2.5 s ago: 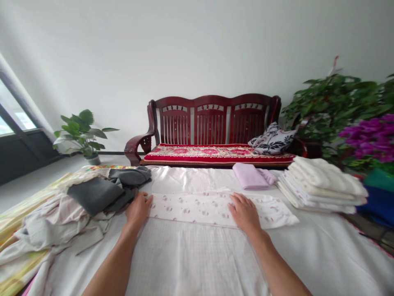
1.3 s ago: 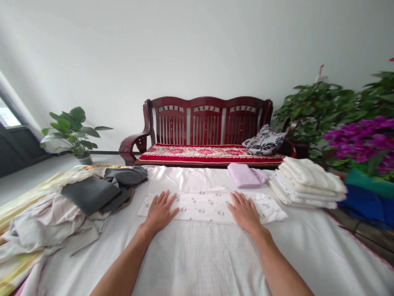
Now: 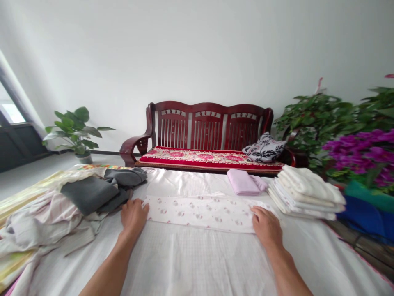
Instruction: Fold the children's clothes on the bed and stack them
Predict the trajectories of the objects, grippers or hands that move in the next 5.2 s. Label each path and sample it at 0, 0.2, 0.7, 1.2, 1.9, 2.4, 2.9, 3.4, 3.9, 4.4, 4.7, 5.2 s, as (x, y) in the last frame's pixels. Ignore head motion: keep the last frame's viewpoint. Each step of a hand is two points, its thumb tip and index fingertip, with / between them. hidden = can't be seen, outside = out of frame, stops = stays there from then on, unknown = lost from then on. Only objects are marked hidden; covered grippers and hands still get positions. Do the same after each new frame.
white patterned children's pants: (203, 212) (204, 212) (205, 212) (216, 212) (222, 213) (221, 213) (221, 212) (214, 207) (205, 209) stops
left hand: (146, 204)/(141, 204) (145, 203)/(141, 199) (147, 200)/(144, 204) (176, 198)/(174, 190) (193, 202)/(194, 198) (187, 205)/(188, 196) (179, 198)/(177, 204) (167, 190)/(167, 194) (169, 210)/(168, 207) (172, 212)/(172, 214) (174, 208)/(174, 211) (170, 205)/(170, 196)
right hand: (257, 214)/(250, 208) (256, 214)/(249, 209) (253, 213)/(246, 209) (251, 214)/(244, 209) (250, 213)/(243, 210) (258, 211)/(253, 204) (269, 213)/(276, 211) (259, 203)/(266, 196) (251, 208)/(249, 201) (251, 209)/(247, 204) stops

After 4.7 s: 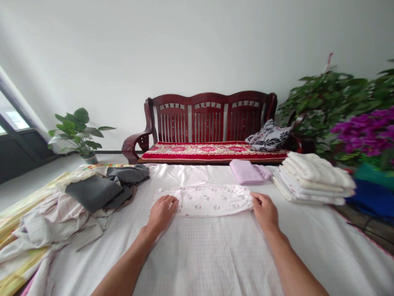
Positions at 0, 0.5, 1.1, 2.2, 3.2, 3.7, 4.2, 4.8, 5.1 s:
white patterned children's pants: (208, 201) (208, 201) (205, 201) (220, 200) (213, 200) (215, 198) (217, 198) stops
left hand: (177, 201)/(178, 204) (173, 198)/(174, 190) (163, 194)/(161, 195) (202, 194)/(198, 186) (181, 195)/(179, 188) (185, 200)/(180, 193) (185, 202)/(181, 195) (194, 209)/(196, 194) (199, 212)/(199, 197)
right hand: (255, 198)/(250, 195) (256, 198)/(251, 194) (256, 199)/(249, 195) (256, 199)/(249, 195) (249, 197)/(245, 192) (212, 197)/(214, 192) (213, 203)/(213, 193) (208, 206)/(207, 192) (209, 209)/(209, 195)

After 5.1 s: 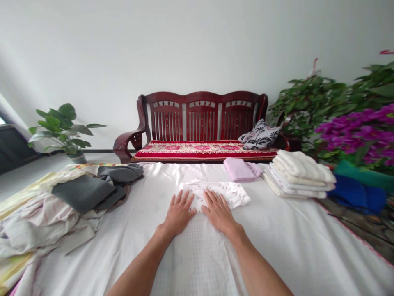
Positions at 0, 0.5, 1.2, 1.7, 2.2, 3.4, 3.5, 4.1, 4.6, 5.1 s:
white patterned children's pants: (213, 195) (212, 197) (212, 195) (219, 193) (222, 195) (224, 193) stops
left hand: (194, 209)/(194, 195) (181, 197)/(178, 186) (188, 193)/(186, 195) (205, 182)/(202, 183) (223, 181)/(219, 181) (218, 192)/(218, 185) (221, 195)/(221, 187) (223, 199)/(223, 189) (224, 211)/(225, 199) (220, 201)/(220, 204)
right hand: (203, 205)/(203, 192) (220, 201)/(220, 192) (213, 203)/(208, 198) (212, 203)/(206, 199) unknown

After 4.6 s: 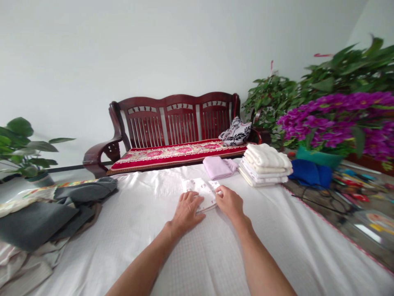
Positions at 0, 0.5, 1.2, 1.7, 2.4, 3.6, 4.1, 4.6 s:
left hand: (203, 211)/(204, 199) (198, 202)/(200, 204) (198, 202)/(200, 205) (198, 202)/(200, 204) (199, 207)/(204, 205) (190, 201)/(189, 190) (193, 190)/(186, 187) (197, 190)/(196, 187)
right hand: (220, 195)/(216, 193) (218, 201)/(213, 202) (214, 201)/(211, 203) (215, 200)/(212, 203) (220, 207)/(217, 209) (217, 196)/(215, 190) (220, 192)/(223, 187) (221, 190)/(223, 191)

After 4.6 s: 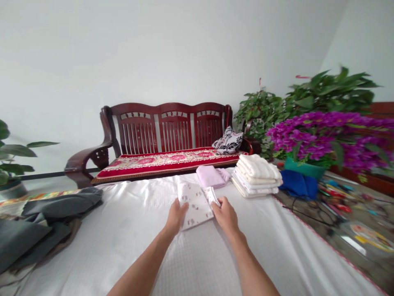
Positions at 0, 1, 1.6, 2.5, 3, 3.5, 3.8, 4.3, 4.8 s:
white patterned children's pants: (197, 204) (213, 172) (211, 171) (213, 174) stops
left hand: (189, 202)/(187, 200) (207, 177)/(205, 171) (207, 175)/(207, 167) (156, 232)/(163, 219) (126, 247)/(136, 236) (46, 249)/(37, 235) outside outside outside/(11, 180)
right hand: (214, 202)/(215, 203) (227, 172)/(226, 164) (214, 172)/(212, 164) (198, 206)/(198, 196) (192, 227)/(188, 217) stops

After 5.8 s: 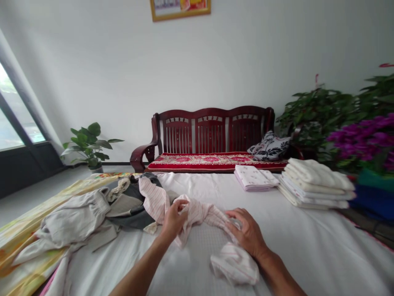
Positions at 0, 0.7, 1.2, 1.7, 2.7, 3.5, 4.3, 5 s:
pink striped children's pants: (197, 214) (240, 215) (249, 218) (251, 218) (243, 215) (232, 214) (228, 214) (234, 225)
left hand: (186, 212)/(188, 204) (175, 205)/(177, 194) (151, 205)/(156, 202) (154, 201)/(160, 196) (191, 219)/(196, 224) (195, 209)/(197, 212) (190, 203)/(191, 196) (175, 205)/(174, 213)
right hand: (226, 223)/(224, 216) (290, 209)/(281, 195) (308, 219)/(298, 207) (315, 221)/(304, 211) (306, 216)/(297, 207) (293, 206)/(285, 201) (272, 212)/(276, 210) (305, 208)/(303, 210)

